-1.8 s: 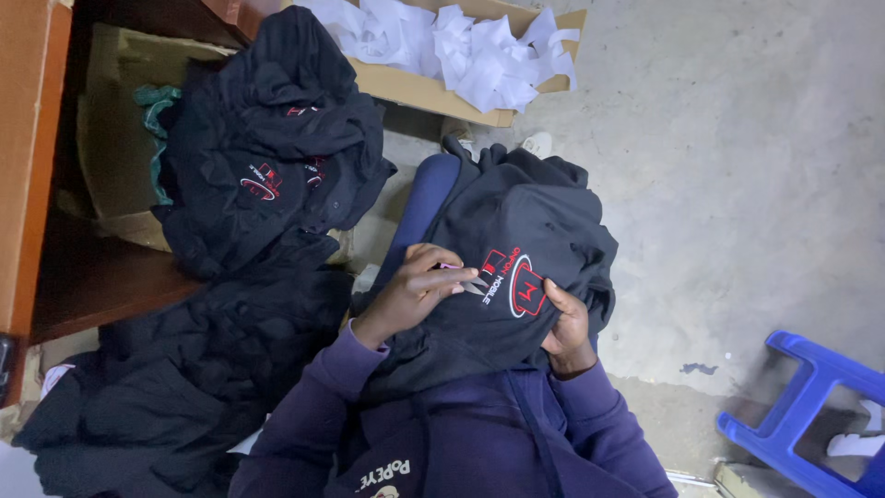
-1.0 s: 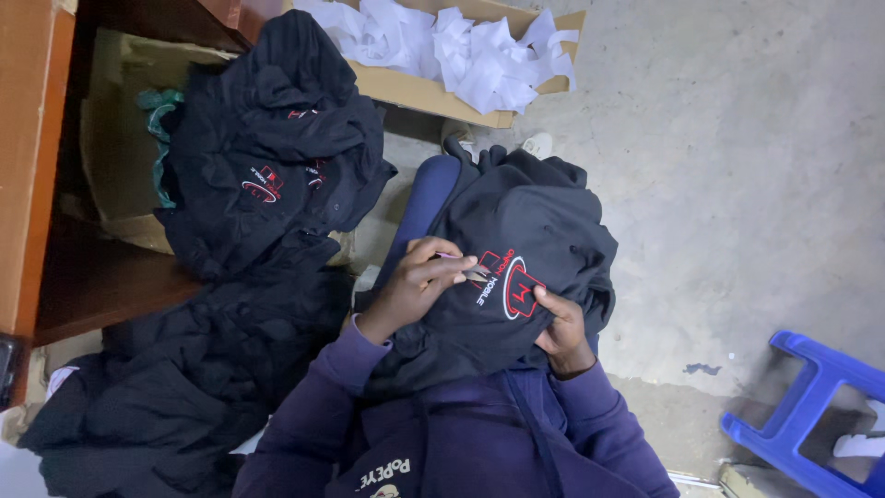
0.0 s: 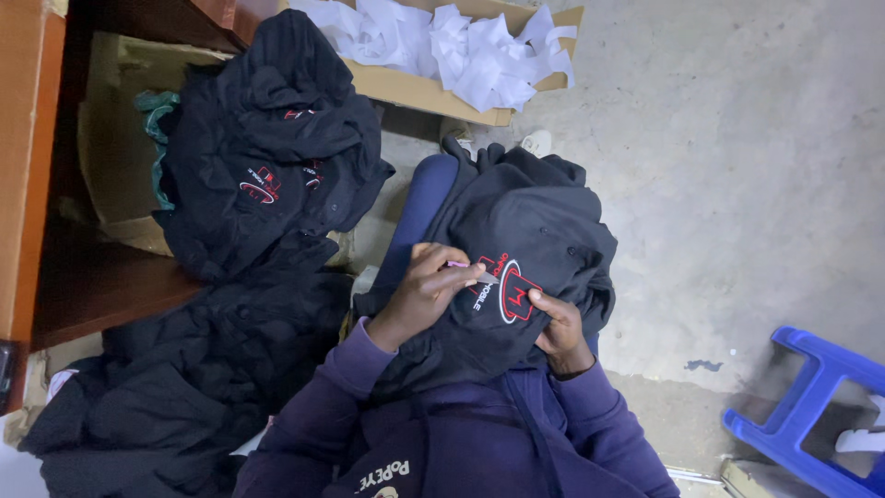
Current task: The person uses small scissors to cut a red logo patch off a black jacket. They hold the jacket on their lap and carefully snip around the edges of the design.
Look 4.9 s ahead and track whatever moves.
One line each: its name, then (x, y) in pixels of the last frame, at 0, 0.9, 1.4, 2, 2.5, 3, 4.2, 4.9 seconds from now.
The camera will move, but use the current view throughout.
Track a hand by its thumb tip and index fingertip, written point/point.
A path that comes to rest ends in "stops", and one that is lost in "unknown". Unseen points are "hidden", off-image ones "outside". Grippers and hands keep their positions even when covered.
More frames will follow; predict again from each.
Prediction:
pink thread snips: (473, 273) (469, 269) (470, 274) (474, 259) (487, 261) (498, 260) (492, 258) hidden
left hand: (476, 289)/(485, 281) (470, 287)/(479, 270) (472, 289)/(481, 277) (477, 276)/(484, 266) (491, 280)/(499, 261) (497, 277)/(510, 263) (493, 273)/(503, 267) (527, 426)/(535, 434)
right hand: (529, 308)/(520, 279) (546, 309)/(524, 284) (547, 307)/(521, 291) (533, 319)/(518, 289) (531, 312)/(539, 280) (526, 313)/(538, 279) (524, 316)/(535, 279) (556, 280)/(524, 268)

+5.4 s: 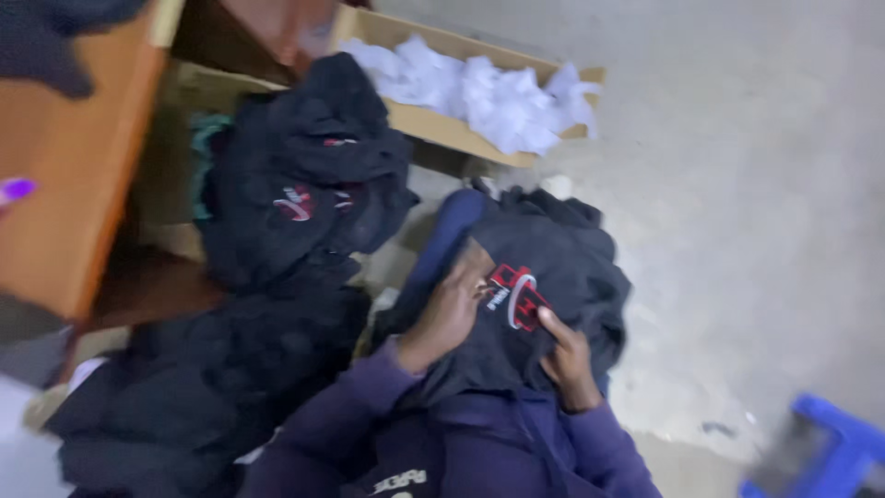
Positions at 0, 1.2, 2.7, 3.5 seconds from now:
purple lighter: (11, 192) hidden (509, 299) (219, 218)
left hand: (480, 298)/(496, 265) (43, 181)/(61, 196) (513, 287)/(512, 316) (248, 226)/(211, 192)
right hand: (545, 322)/(541, 310) (545, 330)/(546, 309) (544, 338)/(551, 314) (578, 338)/(599, 332)

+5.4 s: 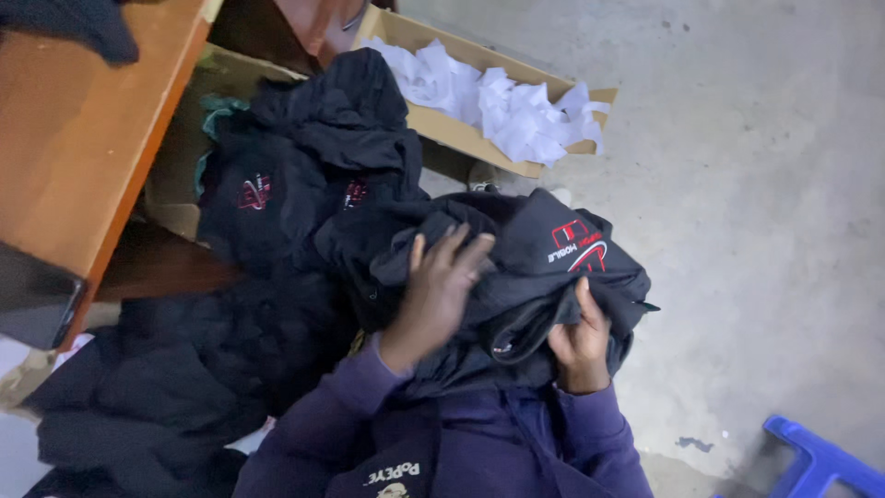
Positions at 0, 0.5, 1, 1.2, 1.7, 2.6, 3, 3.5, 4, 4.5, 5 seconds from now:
pink thread snips: hidden (511, 369) (509, 300) (530, 292) (515, 292) (517, 287) (513, 302) (517, 309) (524, 299) stops
black garment with red logo: (484, 277) (483, 290) (508, 296) (498, 300) stops
left hand: (495, 271)/(497, 260) (532, 389)/(529, 397) (513, 329)/(521, 295) (523, 316)/(531, 278) (508, 316)/(523, 296) (513, 305)/(519, 288) (507, 325)/(517, 311) (506, 326)/(517, 316) (516, 318)/(523, 301) (515, 316)/(523, 300) (527, 324)/(526, 301)
right hand: (578, 291)/(556, 273) (589, 289)/(551, 301) (548, 323)/(554, 302) (548, 330)/(551, 294) (549, 331)/(553, 304) (540, 331)/(548, 304) (546, 326)/(554, 296) (547, 327)/(552, 302) (538, 327)/(549, 307) (536, 326)/(549, 309) (529, 327)/(544, 307)

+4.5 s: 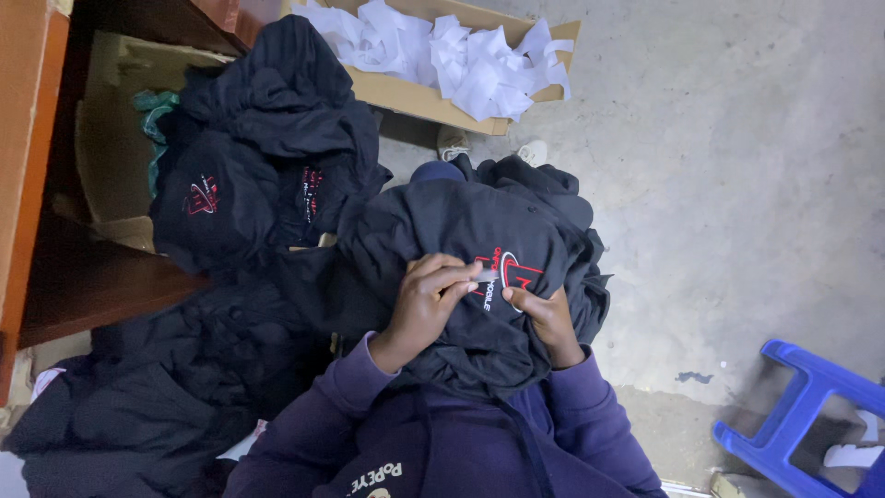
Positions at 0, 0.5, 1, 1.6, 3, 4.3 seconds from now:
pink thread snips: (478, 277) (478, 282) (476, 281) (476, 280) (472, 271) (485, 297)
left hand: (477, 293)/(483, 275) (490, 300)/(487, 276) (489, 300)/(486, 279) (485, 299)/(483, 277) (481, 287)/(476, 267) (491, 312)/(495, 295)
right hand: (503, 299)/(515, 278) (496, 301)/(509, 278) (494, 300)/(506, 281) (495, 297)/(504, 278) (507, 296)/(508, 274) (551, 263)/(533, 259)

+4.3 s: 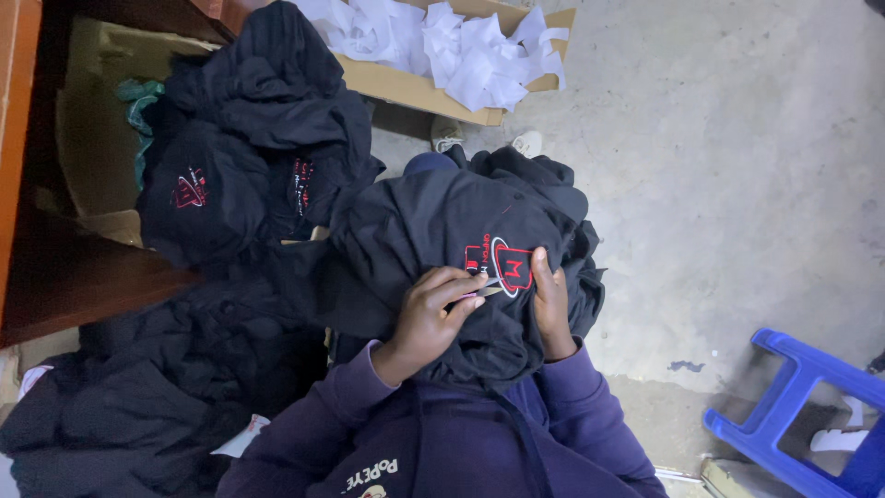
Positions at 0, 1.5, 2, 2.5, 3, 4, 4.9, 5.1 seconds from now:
pink thread snips: (480, 290) (480, 283) (486, 280) (227, 209) (215, 204) hidden hidden (480, 358)
black garment with red logo: (454, 266) (451, 265) (463, 265) (472, 277) (456, 267) (302, 278) stops
black garment with red logo: (199, 196) (199, 196) (199, 196) (161, 202) (137, 167) (445, 253) (412, 245) (435, 263)
left hand: (486, 306)/(489, 289) (484, 300)/(487, 287) (485, 295)/(490, 287) (261, 205)/(228, 207) (281, 223)/(255, 251) (487, 385)/(477, 384) (450, 353)/(426, 353) (506, 389)/(470, 384)
right hand: (546, 256)/(528, 251) (540, 256)/(524, 254) (539, 256)/(523, 257) (569, 268)/(602, 268) (431, 344)/(429, 295) (501, 279)/(501, 253) (525, 226)/(552, 193) (559, 177)/(578, 138)

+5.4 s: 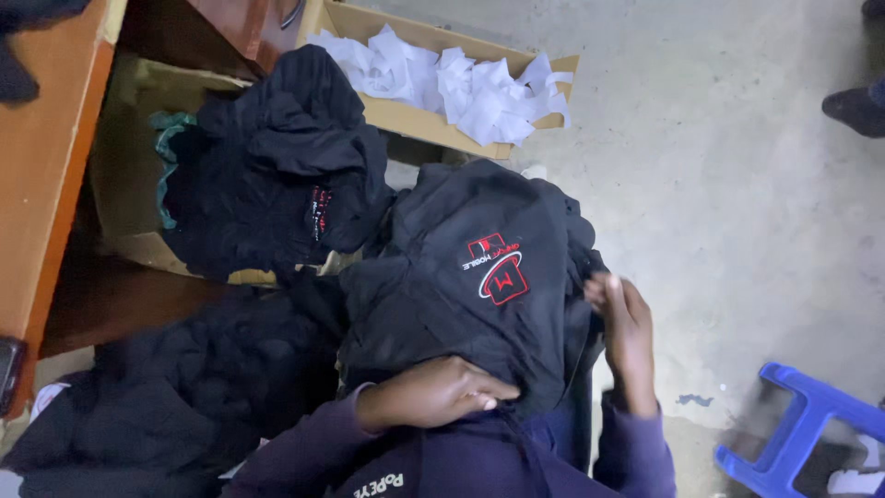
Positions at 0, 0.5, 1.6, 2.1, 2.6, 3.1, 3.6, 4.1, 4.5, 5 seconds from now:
pink thread snips: hidden hidden (512, 299) (514, 298) (501, 290) (500, 290) (497, 288) (515, 284) stops
black garment with red logo: (467, 284) (476, 279) (490, 267) (491, 268) (484, 270) (480, 270) (482, 270) (481, 274) stops
left hand: (499, 405)/(519, 397) (516, 416)/(547, 406) (522, 321)/(515, 299) (522, 316)/(520, 302) (511, 306)/(504, 289) (509, 307)/(503, 294) (521, 307)/(511, 281) (518, 292)/(525, 290) (524, 290)/(538, 287) (519, 301)/(515, 299)
right hand: (615, 281)/(594, 288) (514, 302)/(507, 271) (563, 272)/(546, 275) (561, 272)/(545, 275) (558, 275)/(543, 283) (557, 277)/(543, 282) (555, 277)/(545, 290) (548, 289)/(536, 304) stops

